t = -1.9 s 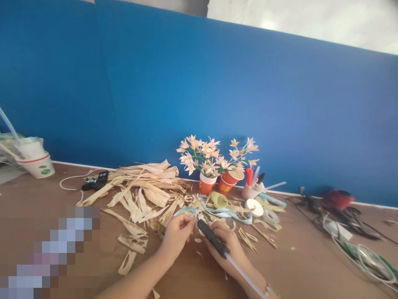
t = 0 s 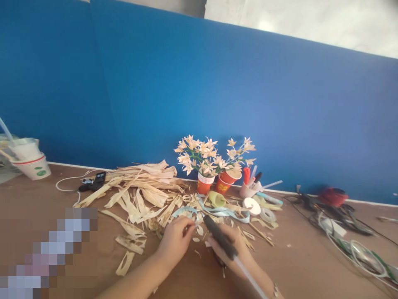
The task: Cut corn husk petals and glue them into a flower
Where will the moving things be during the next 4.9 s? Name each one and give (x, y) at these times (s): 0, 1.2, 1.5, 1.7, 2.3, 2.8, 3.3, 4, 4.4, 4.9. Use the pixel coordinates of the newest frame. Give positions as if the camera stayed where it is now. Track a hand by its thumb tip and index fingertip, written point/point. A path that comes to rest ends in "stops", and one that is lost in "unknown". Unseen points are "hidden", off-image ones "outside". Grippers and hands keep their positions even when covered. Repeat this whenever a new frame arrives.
black hot glue gun: (220, 237) (265, 242) stops
small corn husk flower: (195, 223) (189, 215) (190, 216) (192, 218) (193, 220) stops
small corn husk petal: (196, 239) hidden hidden (195, 219) (196, 223) (196, 223) hidden hidden hidden hidden
left hand: (193, 225)/(195, 230) (190, 215)/(189, 219) (191, 216)/(190, 221) (194, 218)/(191, 222) (197, 220)/(193, 226) (198, 220)/(194, 226) (197, 221)/(193, 228) (197, 221)/(193, 229) (197, 220)/(193, 227) (197, 225)/(196, 229)
right hand: (209, 241)/(213, 245) (201, 239)/(192, 238) (201, 235)/(195, 237) (199, 219)/(196, 221) (200, 219)/(197, 220) (201, 218)/(197, 221) (200, 218)/(198, 220) (201, 220)/(198, 221) (201, 220)/(198, 221) (200, 214)/(201, 222)

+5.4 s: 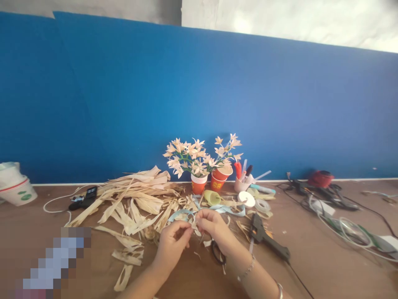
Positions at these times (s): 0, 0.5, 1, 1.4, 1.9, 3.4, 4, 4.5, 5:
left hand: (194, 229)/(193, 233) (192, 229)/(191, 234) (192, 230)/(191, 238) (193, 226)/(189, 226) (187, 223)/(186, 225) (196, 228)/(193, 230) (195, 230)/(194, 234) (194, 225)/(192, 228) (191, 221)/(190, 225)
right hand: (197, 223)/(197, 225) (196, 224)/(197, 225) (194, 223)/(197, 225) (195, 220)/(198, 224) (193, 217)/(194, 223) (194, 220)/(195, 222) (193, 220)/(196, 222) (231, 211)/(229, 213) (272, 236)/(267, 231)

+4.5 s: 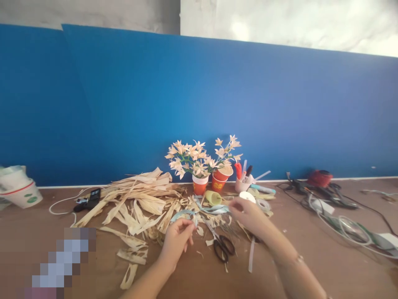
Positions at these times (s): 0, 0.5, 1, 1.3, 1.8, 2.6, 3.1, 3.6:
black hot glue gun: (261, 228) (261, 226) (208, 229) (203, 233) stops
left hand: (196, 224)/(194, 228) (194, 221)/(192, 225) (190, 219)/(188, 222) stops
right hand: (232, 211)/(230, 213) (273, 235)/(268, 230) (206, 232)/(210, 237) (204, 237)/(203, 239) stops

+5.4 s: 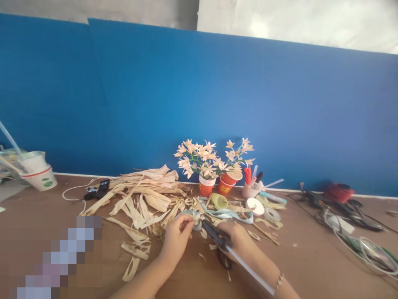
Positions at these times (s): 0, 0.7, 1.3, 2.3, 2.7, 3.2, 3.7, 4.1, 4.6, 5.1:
small corn husk petal: (203, 233) (203, 233) hidden (199, 224) (199, 225) hidden hidden hidden hidden hidden

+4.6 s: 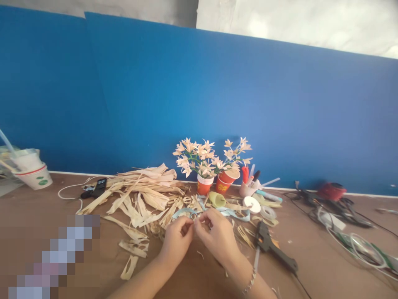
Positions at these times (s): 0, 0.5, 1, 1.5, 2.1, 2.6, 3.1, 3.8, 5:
black hot glue gun: (268, 241) (268, 241) (268, 241) (268, 241) (268, 241) (268, 241) (268, 241) (265, 240) (208, 233)
left hand: (193, 224)/(195, 231) (193, 226)/(195, 231) (194, 228)/(195, 233) (194, 222)/(193, 226) (194, 222)/(194, 226) (196, 220)/(193, 223) (197, 221)/(195, 226) (197, 218)/(194, 223) (194, 219)/(190, 225)
right hand: (202, 221)/(202, 225) (202, 220)/(202, 224) (198, 226)/(195, 230) (201, 214)/(201, 221) (200, 215)/(202, 222) (197, 221)/(200, 227) (198, 219)/(201, 225) (284, 257)/(271, 240) (209, 238)/(208, 239)

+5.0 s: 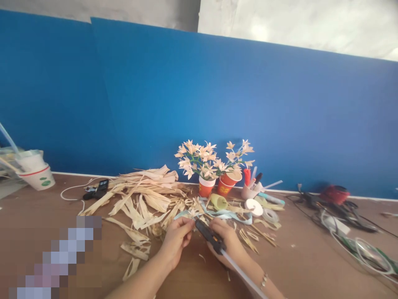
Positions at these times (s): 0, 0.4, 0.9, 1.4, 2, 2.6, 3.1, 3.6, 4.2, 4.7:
black hot glue gun: (210, 236) (211, 236) (211, 236) (210, 236) (211, 236) (211, 237) (214, 234) (219, 239) (251, 232) hidden
right hand: (211, 241)/(210, 242) (212, 241)/(210, 242) (212, 241)/(210, 243) (212, 241)/(210, 242) (213, 241)/(212, 242) (214, 243)/(211, 243) (211, 237)/(214, 241) (224, 249)/(224, 248) (265, 248)/(250, 236) unknown

